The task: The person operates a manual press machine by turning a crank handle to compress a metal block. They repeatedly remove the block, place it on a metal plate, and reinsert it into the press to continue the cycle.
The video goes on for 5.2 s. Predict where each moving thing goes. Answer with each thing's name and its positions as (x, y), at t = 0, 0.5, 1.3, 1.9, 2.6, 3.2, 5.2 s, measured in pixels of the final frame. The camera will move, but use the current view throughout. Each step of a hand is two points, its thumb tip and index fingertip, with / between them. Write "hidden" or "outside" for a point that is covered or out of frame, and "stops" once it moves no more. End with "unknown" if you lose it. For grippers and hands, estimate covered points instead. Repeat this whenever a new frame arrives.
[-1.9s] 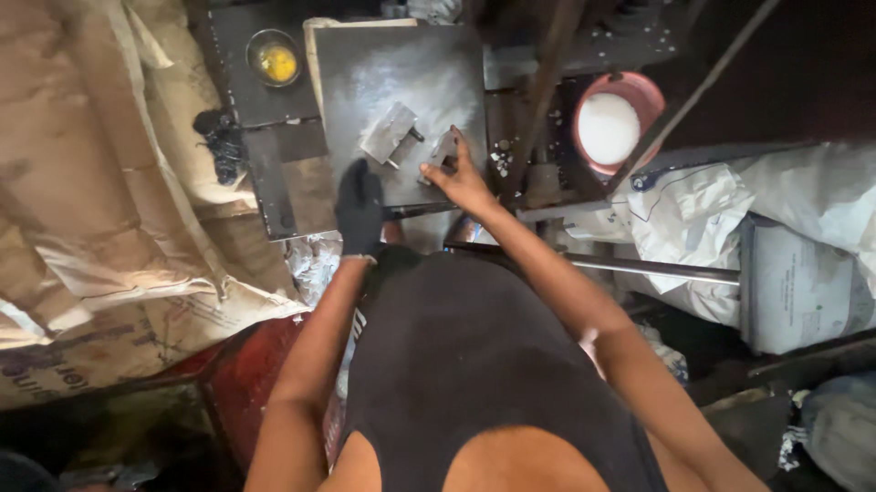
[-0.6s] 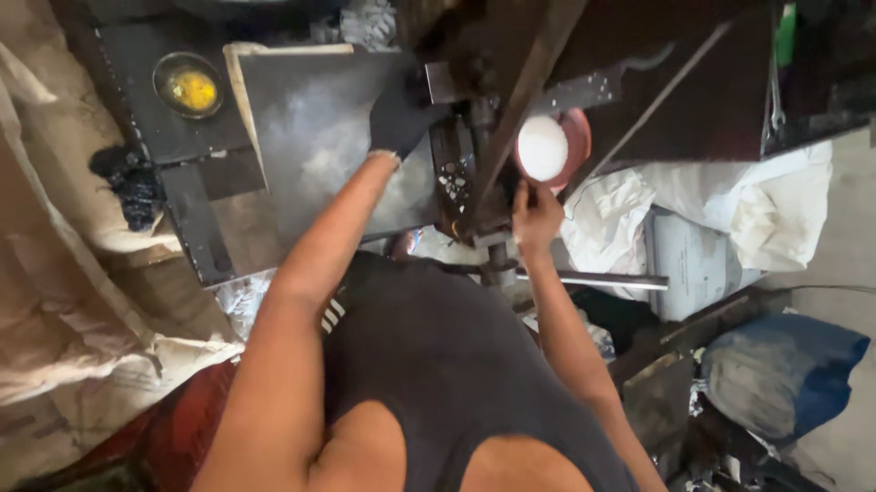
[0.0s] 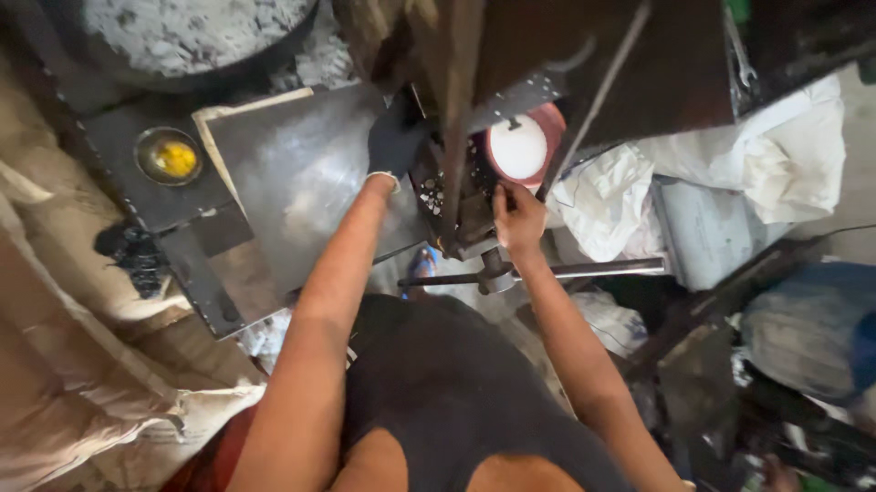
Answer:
steel crank handle bar: (497, 277) (509, 273) (494, 266) (491, 270) (551, 263) (551, 263) (491, 257)
left hand: (425, 122)/(412, 97) (353, 219)/(353, 213) (420, 304)/(406, 304) (413, 297)/(403, 295) (494, 170)/(498, 170) (500, 172)/(503, 168) (431, 302)/(400, 264)
right hand: (497, 184)/(500, 180) (551, 254)/(555, 245) (660, 246)/(637, 229) (624, 177)/(637, 185) unknown

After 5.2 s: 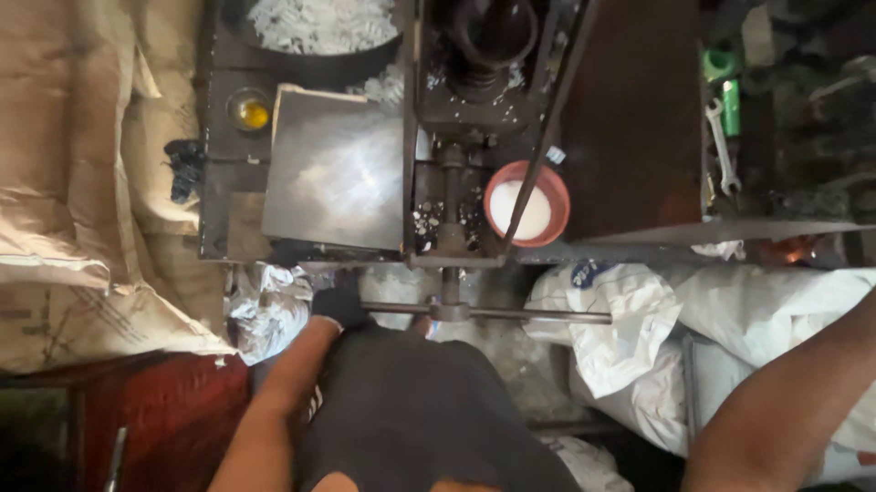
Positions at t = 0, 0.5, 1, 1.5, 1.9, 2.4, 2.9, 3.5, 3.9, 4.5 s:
metal mold block with pins: (422, 144) (422, 144) (422, 144) (422, 144) (422, 144) (402, 139) (379, 135) (307, 148) stops
flat metal mold half: hidden hidden hidden hidden hidden hidden hidden (312, 161) (328, 179) (373, 141)
steel crank handle bar: (449, 312) (463, 318) (471, 327) (462, 331) (440, 301) stops
left hand: (365, 312)/(357, 267) (359, 311)/(352, 310) (383, 311)/(381, 310) (329, 217)/(336, 218) (358, 208)/(361, 212) (421, 158)/(413, 146) (374, 155)/(361, 123) (277, 198)/(279, 192) (296, 228)/(301, 203) (379, 158)/(378, 145)

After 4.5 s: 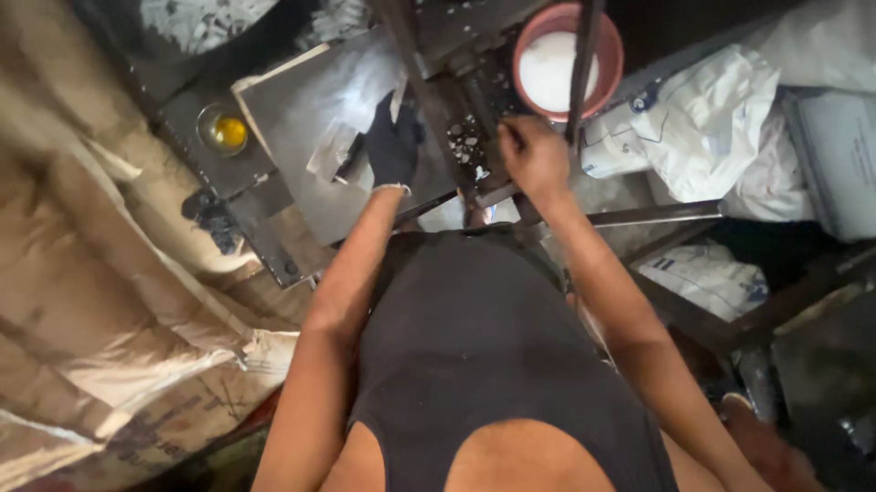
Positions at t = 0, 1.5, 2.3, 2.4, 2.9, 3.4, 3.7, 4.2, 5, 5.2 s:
metal mold block with pins: (335, 150) (365, 168) (388, 142) (376, 154) (352, 154) (358, 150) (350, 152) (332, 173) (345, 162) (345, 162)
flat metal mold half: (398, 100) (414, 59) stops
small white molded plastic piece: hidden hidden hidden hidden hidden (385, 161) (400, 148) hidden hidden hidden
left hand: (408, 110)/(395, 95) (354, 141)/(369, 130) (386, 170)/(376, 122) (368, 181)/(358, 124) (318, 129)/(319, 117) (310, 128)/(318, 119) (296, 170)/(300, 162) (359, 199)/(284, 176) (420, 184)/(404, 164) (447, 97)/(420, 67)
right hand: (501, 129)/(504, 122) (502, 125)/(508, 123) (501, 124)/(504, 118) (492, 142)/(493, 136) (365, 163)/(371, 165) (400, 162)/(398, 166) (415, 154)/(411, 161) (344, 151)/(291, 124) (459, 178)/(461, 173) (525, 126)/(530, 124)

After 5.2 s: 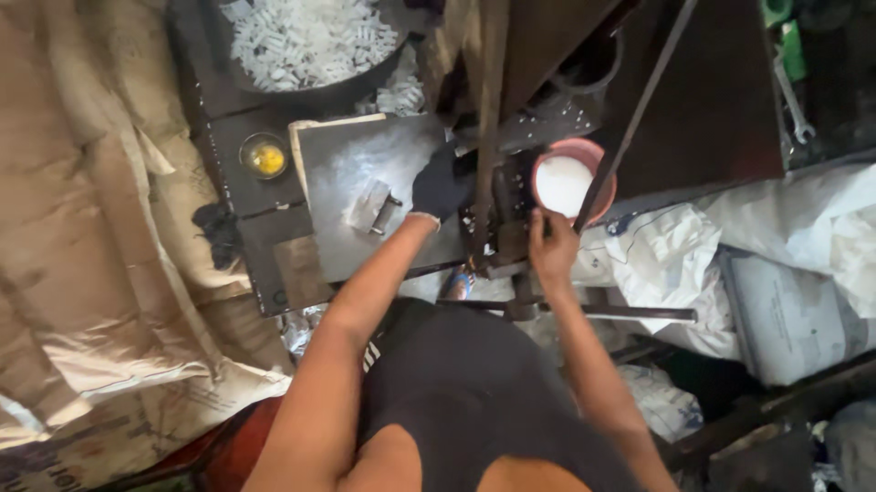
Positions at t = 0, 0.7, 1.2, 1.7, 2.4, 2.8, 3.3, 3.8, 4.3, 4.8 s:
metal mold block with pins: (370, 206) (370, 206) (363, 196) (389, 196) (444, 127) (475, 119) (472, 129) stops
flat metal mold half: (450, 142) (411, 215) (396, 212) (402, 205) hidden hidden hidden hidden hidden hidden
steel crank handle bar: (521, 309) (521, 309) (521, 309) (521, 309) (521, 309) (521, 309) (512, 294) (496, 291) (505, 297) (515, 285)
left hand: (469, 174)/(452, 145) (401, 245)/(388, 225) (361, 214)/(347, 189) (393, 223)/(372, 187) (446, 149)/(428, 124) (471, 140)/(458, 121) (403, 170)/(408, 165) (412, 232)/(417, 229) (435, 321)/(420, 319) (438, 300)/(430, 286)
right hand: (532, 212)/(536, 212) (439, 253)/(442, 225) (388, 217)/(408, 192) (444, 240)/(443, 229) (521, 210)/(525, 208) (522, 209)/(525, 206) (543, 264)/(545, 261) (481, 260)/(484, 264) (694, 274)/(672, 262) (675, 225)/(668, 250)

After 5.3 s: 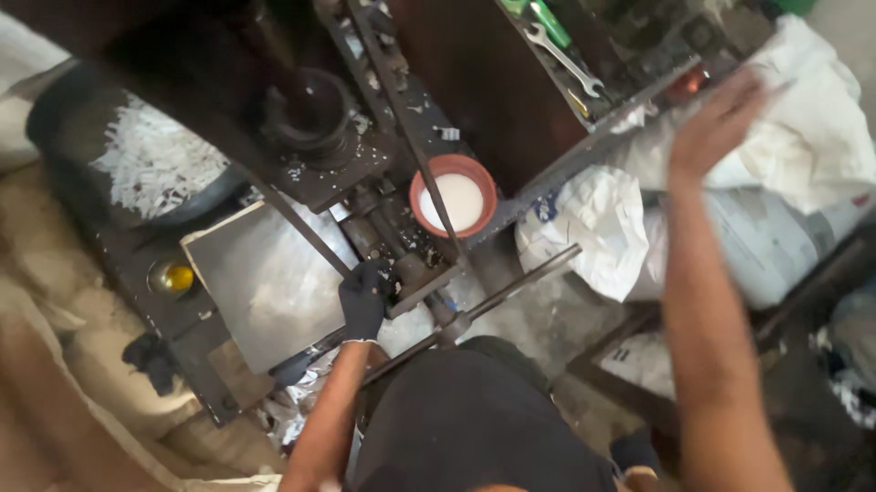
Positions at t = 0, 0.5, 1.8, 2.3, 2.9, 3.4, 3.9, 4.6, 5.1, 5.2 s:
metal mold block with pins: (339, 213) (339, 213) (339, 213) (339, 213) (339, 213) (339, 213) (339, 213) (339, 213) (323, 236) (319, 241)
steel crank handle bar: (453, 327) (453, 327) (453, 327) (453, 327) (476, 319) (487, 320) (491, 321) (479, 326) stops
left hand: (375, 265)/(388, 266) (395, 265)/(405, 262) (392, 254)/(397, 255) (391, 266)/(388, 259) (409, 375)/(399, 375) (404, 369)/(403, 352) (418, 350)/(411, 359) (355, 297)/(358, 296) (370, 218)/(339, 205) (366, 221)/(337, 209)
right hand: (737, 80)/(747, 69) outside unknown

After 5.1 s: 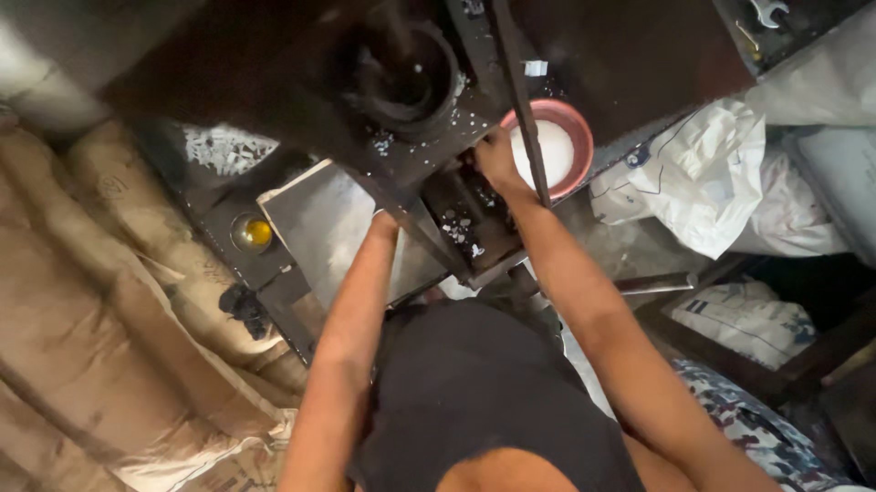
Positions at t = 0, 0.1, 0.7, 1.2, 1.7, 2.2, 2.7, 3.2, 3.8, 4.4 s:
metal mold block with pins: (385, 174) (380, 180) (351, 219) (346, 231) (338, 233) (329, 234) (330, 231) (318, 241) stops
flat metal mold half: hidden hidden (360, 227) (363, 235) (364, 239) (365, 239) (364, 236) (372, 240) (379, 245) (379, 188)
left hand: (424, 163)/(392, 148) (420, 166)/(390, 152) (368, 233)/(329, 226) (364, 246)/(328, 236) (364, 247)/(328, 233) (370, 245)/(332, 239) (369, 242)/(329, 236) (326, 259)/(328, 251) (366, 299)/(361, 277) (385, 196)/(375, 184)
right hand: (469, 135)/(463, 136) (464, 139)/(460, 137) (455, 131)/(451, 123) (462, 132)/(467, 122) (500, 130)/(509, 114) (557, 107)/(569, 118) (509, 118)/(520, 105) (435, 251)/(434, 236) (375, 269)/(384, 210) (454, 202)/(457, 198)

